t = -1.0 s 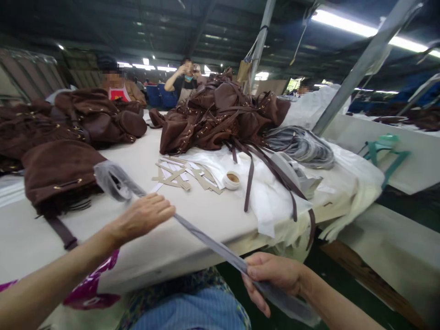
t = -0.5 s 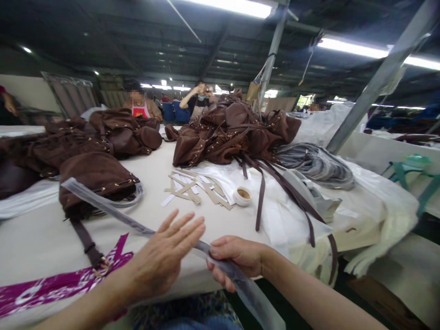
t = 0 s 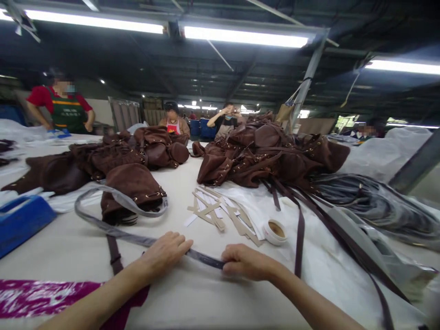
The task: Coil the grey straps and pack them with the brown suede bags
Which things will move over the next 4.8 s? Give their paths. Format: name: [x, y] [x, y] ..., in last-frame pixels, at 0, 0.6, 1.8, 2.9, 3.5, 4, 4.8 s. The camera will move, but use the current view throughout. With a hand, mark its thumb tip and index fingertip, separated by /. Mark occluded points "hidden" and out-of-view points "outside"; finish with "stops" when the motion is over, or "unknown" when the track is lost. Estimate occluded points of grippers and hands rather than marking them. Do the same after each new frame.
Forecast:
grey plastic-sleeved strap: [127, 237] [123, 242] [122, 236] [117, 236] [121, 235] [117, 235] [122, 230]
left hand: [177, 251]/[191, 245] [218, 289]/[218, 290] [217, 276]/[213, 280] [210, 275]/[218, 272] [216, 276]/[219, 279] [219, 276]/[225, 272] [223, 269]/[237, 270]
right hand: [229, 274]/[232, 277] [250, 266]/[257, 293] [230, 267]/[231, 282] [229, 273]/[227, 285] [232, 270]/[225, 286] [232, 277]/[230, 288] [237, 269]/[225, 248]

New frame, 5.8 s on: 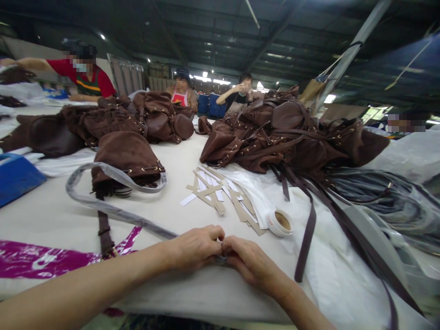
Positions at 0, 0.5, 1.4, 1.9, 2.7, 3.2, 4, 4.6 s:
grey plastic-sleeved strap: [96, 204] [83, 219] [92, 228] [95, 229] [98, 228] [104, 227] [107, 235] [115, 230]
left hand: [213, 262]/[223, 261] [214, 254]/[218, 251] [215, 257]/[219, 253] [219, 258]/[224, 257] [222, 256]/[229, 255] [221, 261]/[226, 261] [227, 262]/[233, 259] [225, 261]/[228, 259]
right hand: [231, 258]/[226, 259] [228, 255]/[215, 244] [230, 253]/[215, 226] [235, 255]/[220, 227] [233, 255]/[223, 218] [233, 262]/[218, 228] [236, 259]/[226, 221] [238, 255]/[225, 227]

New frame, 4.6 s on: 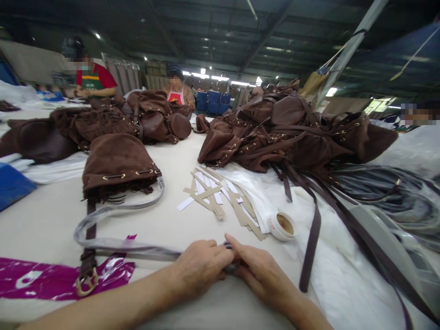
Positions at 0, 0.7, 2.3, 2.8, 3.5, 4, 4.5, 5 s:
grey plastic-sleeved strap: [103, 244] [99, 268] [90, 231] [91, 248] [93, 273] [90, 289] [98, 256] [109, 249]
left hand: [225, 272]/[227, 269] [223, 266]/[222, 266] [213, 264]/[232, 265] unknown
right hand: [238, 265]/[223, 235] [241, 270]/[225, 234] [240, 282]/[224, 247] unknown

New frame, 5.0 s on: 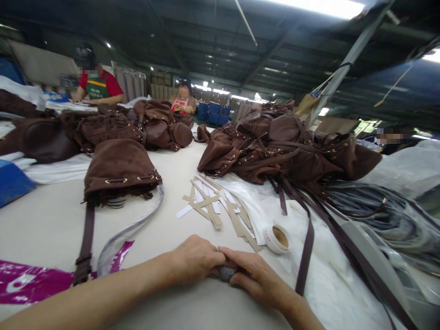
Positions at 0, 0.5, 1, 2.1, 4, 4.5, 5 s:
grey plastic-sleeved strap: [109, 252] [110, 262] [119, 270] [133, 258] hidden hidden [149, 264]

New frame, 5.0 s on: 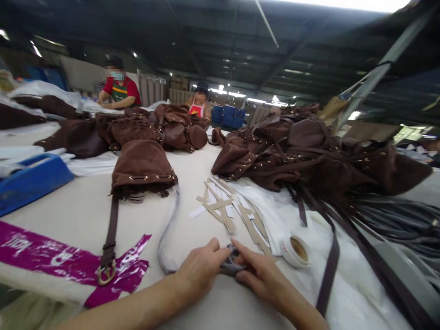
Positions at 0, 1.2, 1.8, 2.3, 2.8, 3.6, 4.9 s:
grey plastic-sleeved strap: [165, 258] [165, 246] [173, 253] [176, 244] [229, 263] [223, 260] [185, 227]
left hand: [218, 267]/[229, 262] [225, 276]/[239, 273] [229, 280]/[233, 268] [227, 264]/[230, 262] [223, 268]/[227, 260] [213, 268]/[223, 253] [216, 260]/[214, 255]
right hand: [244, 277]/[229, 241] [245, 289]/[233, 272] [238, 276]/[227, 247] [244, 275]/[225, 241] [240, 271]/[224, 249] [234, 273]/[221, 242] [227, 266]/[210, 239]

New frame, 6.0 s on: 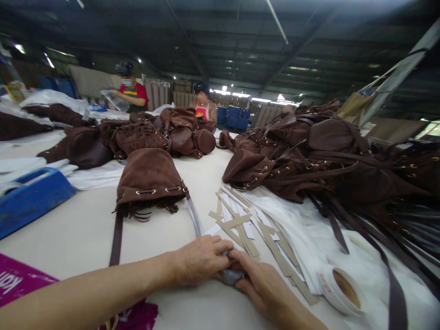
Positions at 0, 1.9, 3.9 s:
grey plastic-sleeved strap: [230, 273] [223, 275] [219, 260]
brown suede drawstring bag: [150, 180] [157, 192] [161, 199]
left hand: [228, 280]/[231, 270] [212, 287]/[219, 274] [209, 268]/[214, 267]
right hand: [240, 285]/[228, 265] [242, 301]/[233, 292] unknown

